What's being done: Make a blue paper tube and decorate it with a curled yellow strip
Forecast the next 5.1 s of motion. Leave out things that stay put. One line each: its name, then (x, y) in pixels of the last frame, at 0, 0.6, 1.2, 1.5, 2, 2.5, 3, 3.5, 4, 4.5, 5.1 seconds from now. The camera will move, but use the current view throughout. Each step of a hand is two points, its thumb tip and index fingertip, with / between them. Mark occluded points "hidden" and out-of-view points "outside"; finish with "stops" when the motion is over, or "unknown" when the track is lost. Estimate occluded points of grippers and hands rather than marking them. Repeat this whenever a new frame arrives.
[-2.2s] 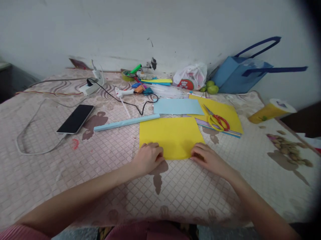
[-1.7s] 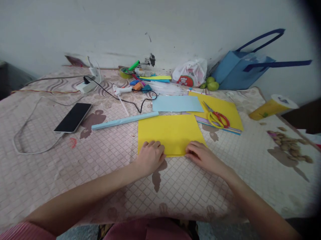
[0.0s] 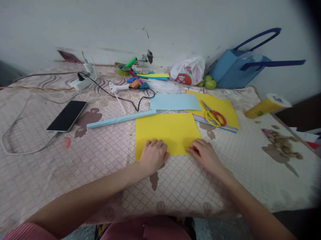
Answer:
left hand: (168, 153)/(163, 154) (167, 152)/(163, 154) (168, 153)/(163, 154) (167, 153)/(163, 154) (167, 152)/(163, 153) (167, 152)/(163, 153) (167, 153)/(163, 153) (165, 154)/(161, 154) (153, 153)/(149, 155) (144, 155)/(141, 157) (145, 156)/(141, 157)
right hand: (189, 149)/(193, 152) (194, 149)/(197, 150) (193, 150)/(199, 152) (194, 151)/(199, 152) (196, 150)/(201, 152) (205, 148)/(208, 148) (181, 150)/(179, 150) (171, 152)/(172, 153) (172, 152)/(172, 152) (170, 152)/(171, 153) (156, 157)/(159, 157)

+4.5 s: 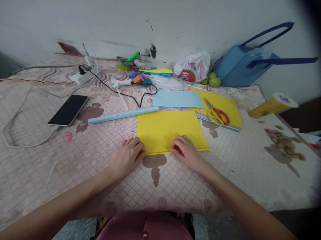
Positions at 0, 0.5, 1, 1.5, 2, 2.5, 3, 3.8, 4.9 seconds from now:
left hand: (146, 152)/(143, 153) (147, 153)/(143, 153) (146, 152)/(143, 153) (141, 151)/(139, 151) (141, 152)/(144, 149) (151, 166)/(156, 155) (138, 167)/(144, 158) (134, 167)/(141, 157) (133, 166)/(142, 153)
right hand: (172, 149)/(173, 150) (158, 154)/(161, 154) (158, 152)/(161, 153) (157, 153)/(161, 153) (157, 152)/(160, 153) (158, 151)/(160, 153) (159, 152)/(160, 150) (183, 149)/(186, 146) (195, 168)/(189, 155)

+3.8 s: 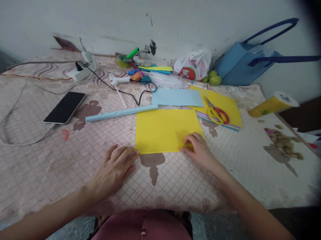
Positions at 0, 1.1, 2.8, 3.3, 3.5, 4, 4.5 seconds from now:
red and yellow scissors: (215, 111) (215, 111) (216, 113) (215, 111) (217, 111) (236, 140) (240, 159)
left hand: (132, 166)/(140, 156) (131, 165)/(141, 152) (148, 150)/(157, 138) (185, 167)/(192, 158) (188, 173)/(198, 158) (190, 151)/(199, 146) (196, 150)/(206, 151)
right hand: (182, 148)/(186, 145) (194, 167)/(188, 154) (225, 115)/(227, 117) (209, 115)/(217, 112) (212, 113)/(219, 115) (232, 144)/(232, 138) (237, 165)/(237, 153)

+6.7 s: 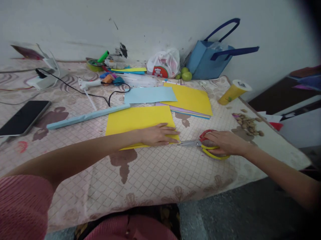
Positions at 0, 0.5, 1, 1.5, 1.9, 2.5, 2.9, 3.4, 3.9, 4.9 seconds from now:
red and yellow scissors: (202, 144) (202, 145) (202, 144) (201, 145) (201, 144) (199, 145) (199, 145) (199, 144) (197, 144) (195, 144)
right hand: (209, 150)/(204, 142) (209, 150)/(204, 142) (208, 150)/(204, 142) (209, 150)/(206, 144) (208, 150)/(205, 143) (206, 150)/(203, 142) (206, 150)/(203, 142) (205, 150)/(202, 142) (204, 149)/(201, 142) (202, 148)/(198, 142)

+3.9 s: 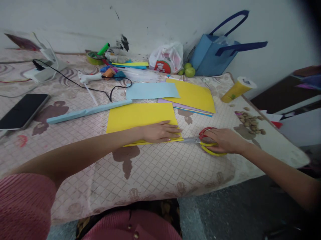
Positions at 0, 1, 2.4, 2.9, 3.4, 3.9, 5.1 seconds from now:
left hand: (171, 141)/(182, 139) (170, 141)/(181, 139) (166, 140)/(178, 136) (159, 141)/(172, 137) (159, 141)/(171, 137) (159, 141)/(171, 136) (166, 141)/(169, 139)

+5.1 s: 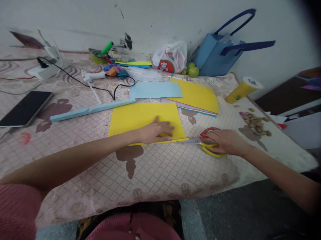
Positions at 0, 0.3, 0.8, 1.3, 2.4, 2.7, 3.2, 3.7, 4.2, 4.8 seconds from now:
red and yellow scissors: (200, 142) (199, 141) (198, 141) (197, 142) (196, 142) (196, 142) (196, 142) (195, 142) stops
left hand: (171, 140)/(173, 139) (171, 145)/(170, 141) (170, 141)/(168, 142) (168, 139)/(168, 140) (170, 140)/(168, 140) (169, 140)/(168, 140) (170, 140)/(168, 140) (170, 140)/(168, 140) (168, 139)/(168, 140) (164, 138)/(174, 131)
right hand: (207, 146)/(205, 139) (207, 147)/(204, 139) (206, 146)/(203, 140) (204, 147)/(202, 139) (204, 146)/(202, 139) (204, 146)/(202, 140) (203, 147)/(200, 140) (203, 147)/(200, 141) (200, 147)/(198, 140) (200, 147)/(197, 140)

